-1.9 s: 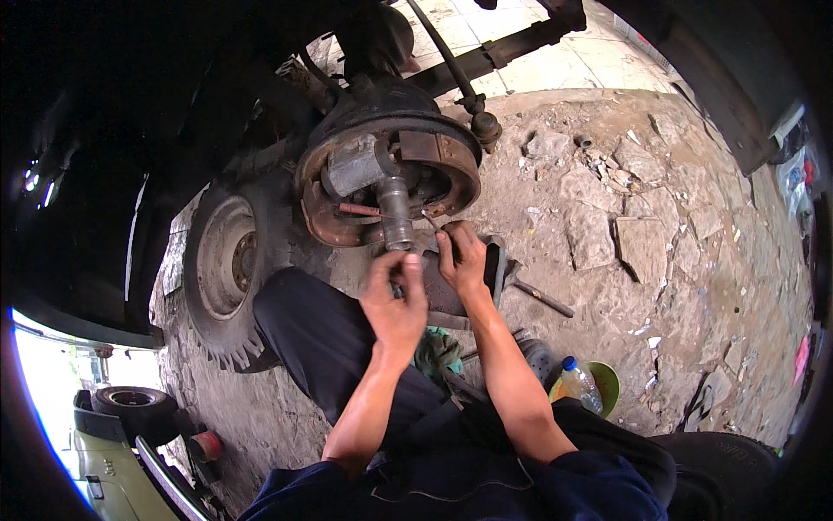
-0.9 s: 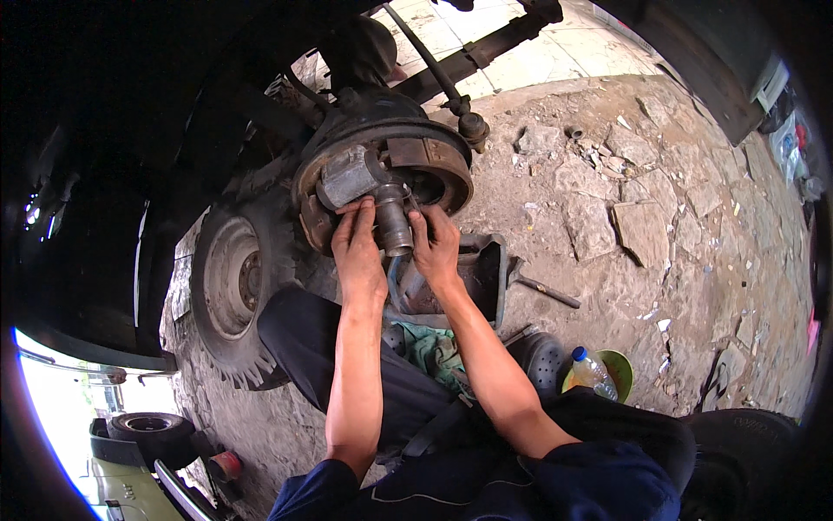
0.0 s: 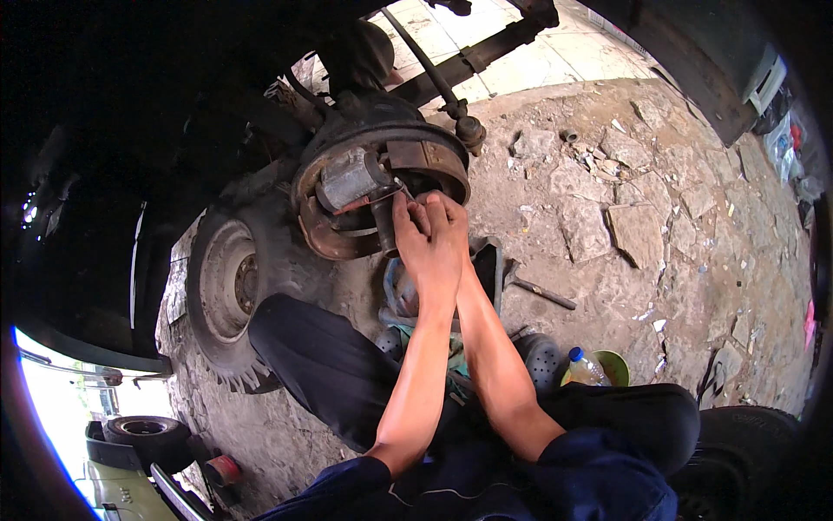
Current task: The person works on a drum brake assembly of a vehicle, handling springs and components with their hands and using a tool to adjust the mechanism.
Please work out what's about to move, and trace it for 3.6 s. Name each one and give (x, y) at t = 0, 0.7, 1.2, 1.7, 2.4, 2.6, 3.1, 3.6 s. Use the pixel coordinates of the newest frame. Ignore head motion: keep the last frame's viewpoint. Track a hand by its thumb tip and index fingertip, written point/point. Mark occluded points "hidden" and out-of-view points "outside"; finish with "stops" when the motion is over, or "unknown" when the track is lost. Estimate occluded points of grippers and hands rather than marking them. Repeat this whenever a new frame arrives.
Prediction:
screwdriver: (406, 191) (409, 195) (407, 195) (411, 191) (410, 176) (412, 175) (412, 167) (425, 164)
left hand: (430, 199)/(406, 189) (418, 202)/(428, 184) (453, 205)/(432, 192) (454, 204)/(439, 202) (454, 187)/(431, 184) (455, 192)/(428, 183) (458, 191)/(420, 175) (468, 193)/(423, 172)
right hand: (416, 205)/(416, 206) (421, 205)/(426, 213) (422, 205)/(424, 217) (421, 203)/(416, 211) (420, 190)/(418, 198) (420, 187)/(412, 194) (414, 191)/(412, 197) (421, 191)/(417, 199)

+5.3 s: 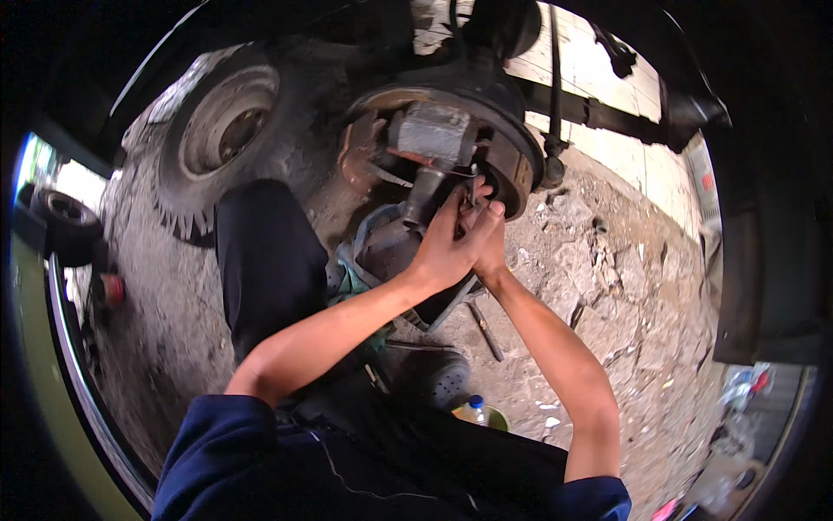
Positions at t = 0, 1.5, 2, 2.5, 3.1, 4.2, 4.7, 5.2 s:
screwdriver: (472, 190) (479, 208) (471, 197) (461, 184) (463, 192) (457, 187) (509, 237) (476, 199)
left hand: (494, 211)/(484, 186) (433, 178)/(451, 188) (430, 168)/(451, 178) (440, 162)/(456, 161) (445, 167)/(460, 164) (475, 220)/(460, 180) (506, 255)/(508, 230) (368, 172)/(375, 184)
right hand: (461, 206)/(455, 208) (448, 218)/(450, 218) (450, 201)/(451, 197) (454, 194)/(453, 200) (454, 197)/(464, 197) (457, 207)/(460, 200) (488, 232)/(490, 232) (439, 198)/(452, 190)

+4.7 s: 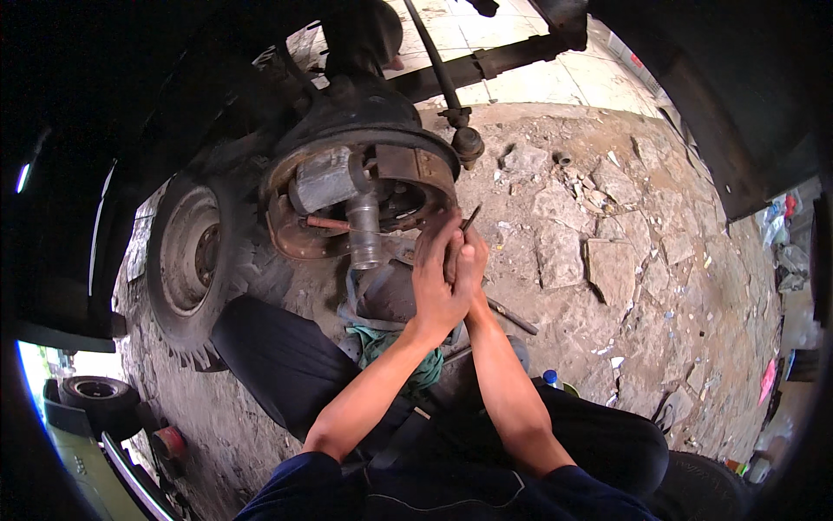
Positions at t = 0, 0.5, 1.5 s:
screwdriver: (467, 223) (413, 208) (419, 214)
left hand: (461, 245)/(453, 220) (306, 240)/(320, 246) (332, 219)/(350, 214)
right hand: (445, 230)/(448, 227) (380, 227)/(390, 213) (382, 247)/(401, 245)

